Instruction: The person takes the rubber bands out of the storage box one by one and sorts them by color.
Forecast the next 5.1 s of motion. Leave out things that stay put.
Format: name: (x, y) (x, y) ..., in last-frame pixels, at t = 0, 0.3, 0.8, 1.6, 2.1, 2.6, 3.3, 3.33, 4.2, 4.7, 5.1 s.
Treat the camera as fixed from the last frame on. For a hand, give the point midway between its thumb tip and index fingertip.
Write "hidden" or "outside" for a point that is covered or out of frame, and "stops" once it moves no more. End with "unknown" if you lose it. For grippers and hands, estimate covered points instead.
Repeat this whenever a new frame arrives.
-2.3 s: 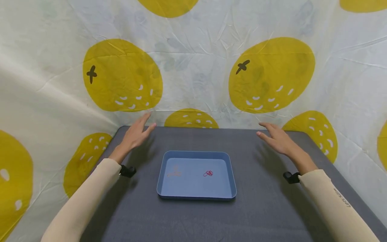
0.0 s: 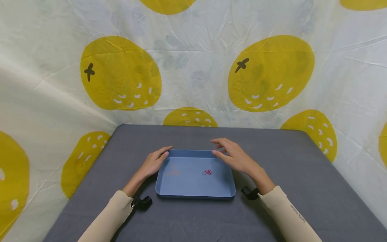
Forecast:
orange rubber band: (175, 167) (175, 167) (175, 167) (175, 167) (175, 167) (175, 167) (175, 167) (174, 167) (177, 167) (185, 160) (197, 157)
right hand: (215, 148) (212, 149) (204, 149) (187, 154) (183, 158) (178, 162) (176, 165) (175, 165) (179, 166) (188, 160) (200, 156)

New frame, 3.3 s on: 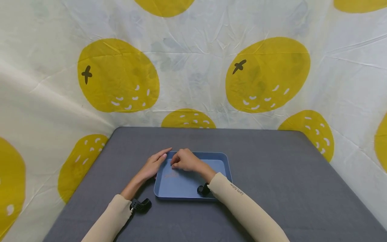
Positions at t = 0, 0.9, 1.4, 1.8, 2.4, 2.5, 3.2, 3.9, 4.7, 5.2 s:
orange rubber band: (173, 169) (176, 168) (184, 162) (196, 158) (217, 154) (222, 154) (235, 158) (239, 163) stops
right hand: (174, 167) (178, 168) (187, 161) (199, 157) (220, 153) (226, 153) (240, 157) (243, 162) (243, 161) (241, 155)

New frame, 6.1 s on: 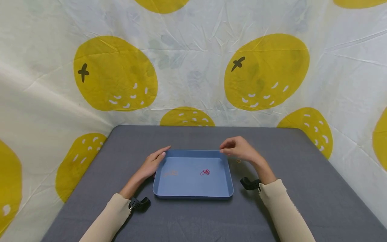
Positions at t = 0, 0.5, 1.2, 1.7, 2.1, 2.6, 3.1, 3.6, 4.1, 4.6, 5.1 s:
orange rubber band: (166, 174) (166, 174) (166, 174) (166, 174) (166, 174) (166, 174) (167, 173) (170, 170) (177, 165) (189, 160) (199, 157)
right hand: (224, 152) (206, 153) (181, 162) (171, 168) (169, 171) (170, 175) (171, 172) (173, 168) (181, 164) (192, 159) (204, 157)

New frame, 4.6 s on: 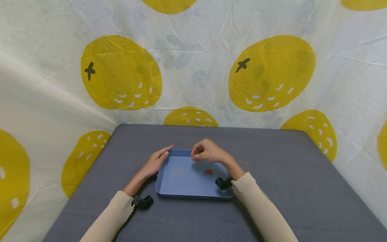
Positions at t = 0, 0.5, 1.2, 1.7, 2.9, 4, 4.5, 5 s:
orange rubber band: (192, 160) (202, 157) (223, 156) (234, 156) (247, 161) stops
right hand: (196, 159) (208, 157) (229, 155) (240, 156) (253, 161) (254, 161) (252, 159) (246, 157)

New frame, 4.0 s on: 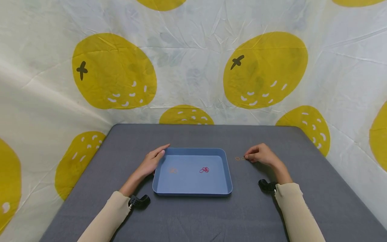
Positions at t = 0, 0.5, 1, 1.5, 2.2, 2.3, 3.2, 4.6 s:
right hand: (249, 158) (248, 156) (242, 154) (236, 154) (217, 149) (213, 149) (186, 159) (179, 170)

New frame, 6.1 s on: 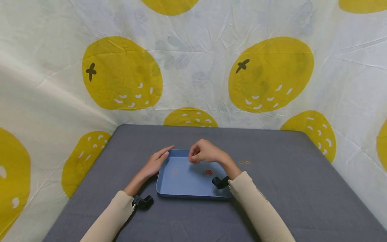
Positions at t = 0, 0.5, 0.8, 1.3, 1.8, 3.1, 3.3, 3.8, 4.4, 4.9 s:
orange rubber band: (191, 163) (201, 160) (207, 158) (219, 158) (228, 158) (252, 162) stops
right hand: (193, 161) (203, 158) (210, 158) (223, 157) (233, 158) (257, 161) (259, 161) (258, 163) (258, 161) (256, 154)

